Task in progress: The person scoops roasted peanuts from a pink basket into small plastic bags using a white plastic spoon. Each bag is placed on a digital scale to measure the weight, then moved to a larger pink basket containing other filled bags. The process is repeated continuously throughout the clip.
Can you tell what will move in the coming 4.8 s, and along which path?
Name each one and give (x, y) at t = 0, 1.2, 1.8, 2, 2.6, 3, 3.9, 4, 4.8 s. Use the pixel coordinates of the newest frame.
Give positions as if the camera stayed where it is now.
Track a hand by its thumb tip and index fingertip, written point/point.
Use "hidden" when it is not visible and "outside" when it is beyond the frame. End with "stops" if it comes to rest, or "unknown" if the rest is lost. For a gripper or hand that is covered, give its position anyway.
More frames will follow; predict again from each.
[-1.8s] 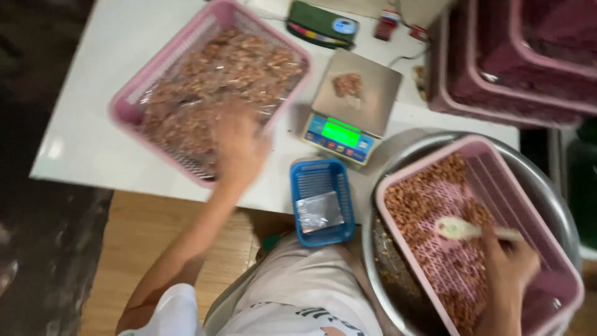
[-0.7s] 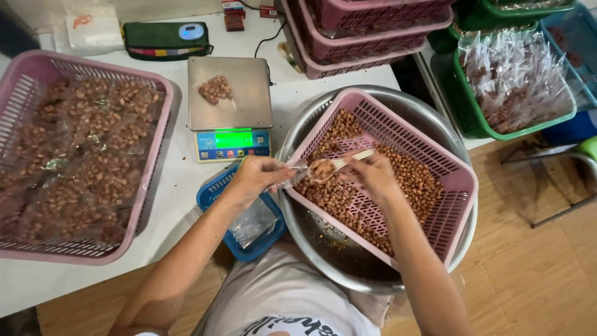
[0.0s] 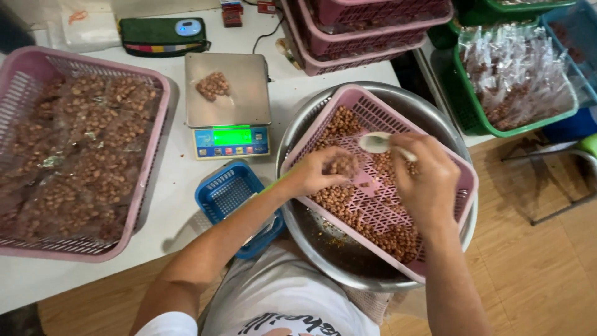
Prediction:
white plastic spoon: (384, 145) (376, 175) (397, 182) (349, 180) (337, 162) (352, 153) (390, 150) (399, 147) (382, 174)
small clear bag of peanuts: (214, 87) (80, 64) hidden hidden hidden hidden hidden hidden hidden
small clear bag of peanuts: (341, 166) (246, 87) stops
small clear bag of peanuts: hidden hidden hidden (247, 217) (272, 184) (329, 165) (330, 170) (338, 176) (241, 79)
left hand: (348, 183)/(351, 155) (76, 50)/(85, 49) (247, 206)/(235, 183) (245, 214)/(236, 206) (282, 177)/(282, 175) (338, 180)/(339, 161) (351, 167)/(343, 153) (341, 203)/(351, 164) (257, 74)/(259, 72)
right hand: (392, 149)/(390, 145) (387, 171)/(387, 166) (401, 163)/(408, 165) (348, 172)/(357, 172) (347, 154)/(349, 151) (353, 158)/(349, 151) (399, 145)/(400, 140) (413, 140)/(415, 136) (387, 169)/(392, 172)

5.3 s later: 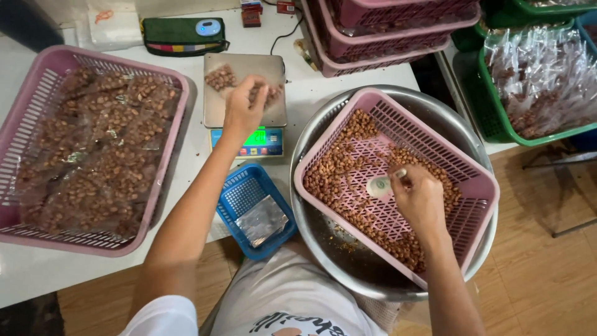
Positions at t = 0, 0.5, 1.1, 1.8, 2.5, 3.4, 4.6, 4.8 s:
white plastic spoon: (384, 183) (365, 167) (406, 192) (360, 145) (348, 169) (395, 151) (392, 174) (410, 162)
small clear bag of peanuts: (270, 93) (342, 180) (92, 94) hidden hidden hidden hidden hidden
small clear bag of peanuts: (220, 78) (220, 78) (220, 78) (220, 78) (220, 78) (220, 78) (242, 88) (326, 161)
small clear bag of peanuts: hidden hidden hidden (260, 211) (252, 190) (354, 168) (257, 81) (257, 81)
left hand: (266, 87)/(269, 84) (342, 201)/(351, 155) (88, 85)/(94, 85) (259, 212)/(254, 204) (255, 193)/(253, 194) (354, 181)/(359, 157) (229, 69)/(227, 69) (328, 180)/(336, 133)
right hand: (391, 179)/(391, 178) (353, 186)/(350, 174) (379, 180)/(380, 167) (364, 147)/(361, 143) (354, 168)/(352, 164) (398, 158)/(396, 157) (402, 171)/(402, 165) (421, 163)/(422, 158)

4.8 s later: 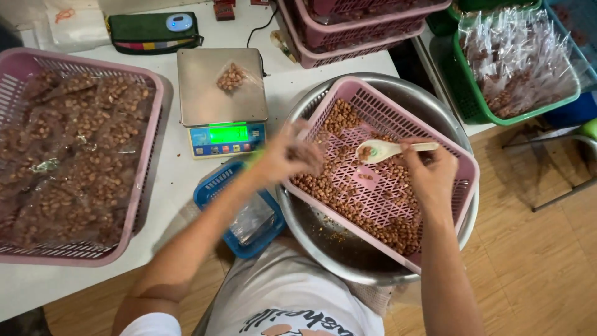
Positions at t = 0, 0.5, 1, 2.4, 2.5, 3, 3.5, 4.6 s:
white plastic spoon: (390, 150) (400, 151) (381, 166) (374, 155) (387, 145) (385, 155) (370, 171) (394, 219)
small clear bag of peanuts: (308, 155) (334, 178) (284, 119) (200, 72) (200, 72) (200, 72) (192, 82) hidden
small clear bag of peanuts: (232, 77) (232, 77) (232, 77) (318, 168) (323, 170) (287, 96) (240, 79) (240, 79)
left hand: (311, 173)/(316, 126) (330, 193)/(346, 153) (296, 112)/(298, 114) (325, 190)/(332, 158) (321, 190)/(331, 156) (296, 97)/(298, 94) (194, 75)/(191, 70) (243, 209)/(234, 207)
right hand: (400, 151)/(402, 146) (415, 146)/(417, 144) (391, 163)/(390, 159) (385, 154)/(385, 148) (400, 145)/(399, 141) (397, 153)/(397, 150) (381, 169)/(387, 165) (386, 195)/(390, 194)

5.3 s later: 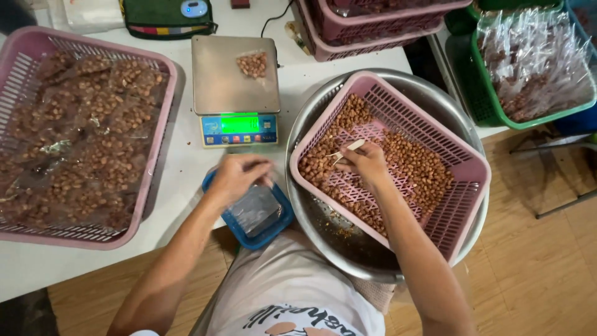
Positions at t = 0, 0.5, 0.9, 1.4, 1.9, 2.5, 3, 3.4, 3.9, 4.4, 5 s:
white plastic spoon: (341, 155) (372, 138) (408, 137) (385, 172) (382, 144) (368, 150) (344, 154) (387, 162) (343, 136) (378, 160) (377, 146)
small clear bag of peanuts: (253, 65) (253, 65) (253, 65) (253, 65) (253, 66) (321, 149) (319, 158) (328, 162) (309, 160) (312, 163) hidden
small clear bag of peanuts: (263, 175) (345, 159) (351, 162) (232, 57) (218, 63) stops
left hand: (266, 167)/(270, 165) (346, 174)/(346, 158) (358, 176)/(362, 156) (249, 53)/(239, 60) (250, 60)/(253, 58) (328, 174)/(328, 131) (325, 173)/(327, 138) (331, 177)/(337, 143) (316, 174)/(315, 139) (311, 166)/(310, 162) (204, 172)/(207, 158)
right hand: (344, 150)/(345, 148) (381, 137)/(381, 133) (426, 128)/(428, 125) (395, 162)/(392, 162) (392, 138)/(396, 141) (376, 145)/(376, 141) (343, 161)/(343, 156) (356, 140)/(357, 131) (338, 145)/(346, 139) (348, 136)/(347, 129) (383, 135)/(394, 139)

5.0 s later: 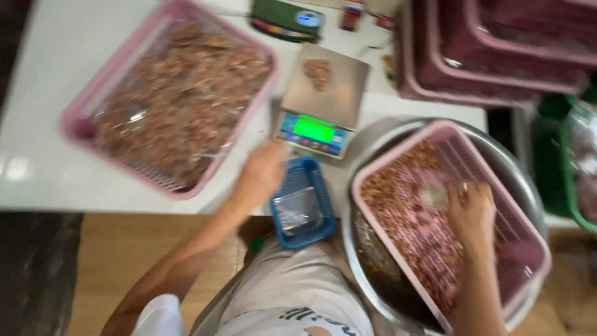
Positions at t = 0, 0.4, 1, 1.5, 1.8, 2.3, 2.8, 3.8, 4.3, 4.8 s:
white plastic spoon: (440, 195) (423, 172) (429, 192) (473, 195) (484, 199) (490, 203) (443, 212) (440, 162) (400, 194) (460, 193)
small clear bag of peanuts: hidden (298, 208) (373, 190) (419, 198) (418, 206) (415, 157) (354, 92) stops
small clear bag of peanuts: hidden hidden hidden hidden hidden hidden hidden (299, 207) (322, 186) (399, 196)
left hand: (278, 164)/(287, 153) (300, 207)/(296, 197) (373, 192)/(370, 190) (411, 218)/(422, 199) (417, 221)/(431, 198) (426, 159)/(425, 162) (323, 83)/(324, 74) (300, 209)/(295, 188) (319, 184)/(328, 182) (404, 211)/(404, 195)
right hand: (451, 186)/(460, 194) (432, 175)/(432, 170) (445, 189)/(439, 186) (482, 199)/(481, 195) (499, 199)/(499, 193) (512, 202)/(512, 203) (459, 210)/(461, 208) (442, 166)/(444, 161) (404, 194)/(399, 191) (472, 195)/(471, 190)

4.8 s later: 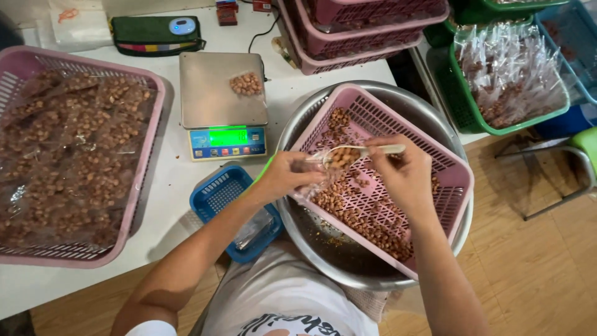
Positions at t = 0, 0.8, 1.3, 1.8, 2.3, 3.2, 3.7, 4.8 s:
white plastic spoon: (361, 151) (368, 182) (379, 177) (410, 170) (409, 169) (388, 202) (375, 216) (358, 152)
small clear bag of peanuts: (246, 85) (246, 85) (251, 81) (346, 179) (341, 178) hidden hidden hidden
small clear bag of peanuts: (316, 172) (235, 80) (201, 79) stops
small clear bag of peanuts: hidden hidden hidden hidden hidden hidden (245, 218) (341, 169)
left hand: (324, 185)/(320, 170) (250, 75)/(252, 74) (239, 74)/(243, 74) (328, 196)/(351, 167) (323, 193)/(347, 166) (114, 177)/(101, 157) (242, 211)/(233, 212) (341, 191)/(343, 167)
right hand: (370, 149)/(370, 145) (380, 176)/(376, 175) (393, 173)/(391, 171) (423, 165)/(425, 161) (426, 164)/(426, 164) (401, 197)/(404, 192) (368, 193)/(374, 191) (364, 157)/(361, 152)

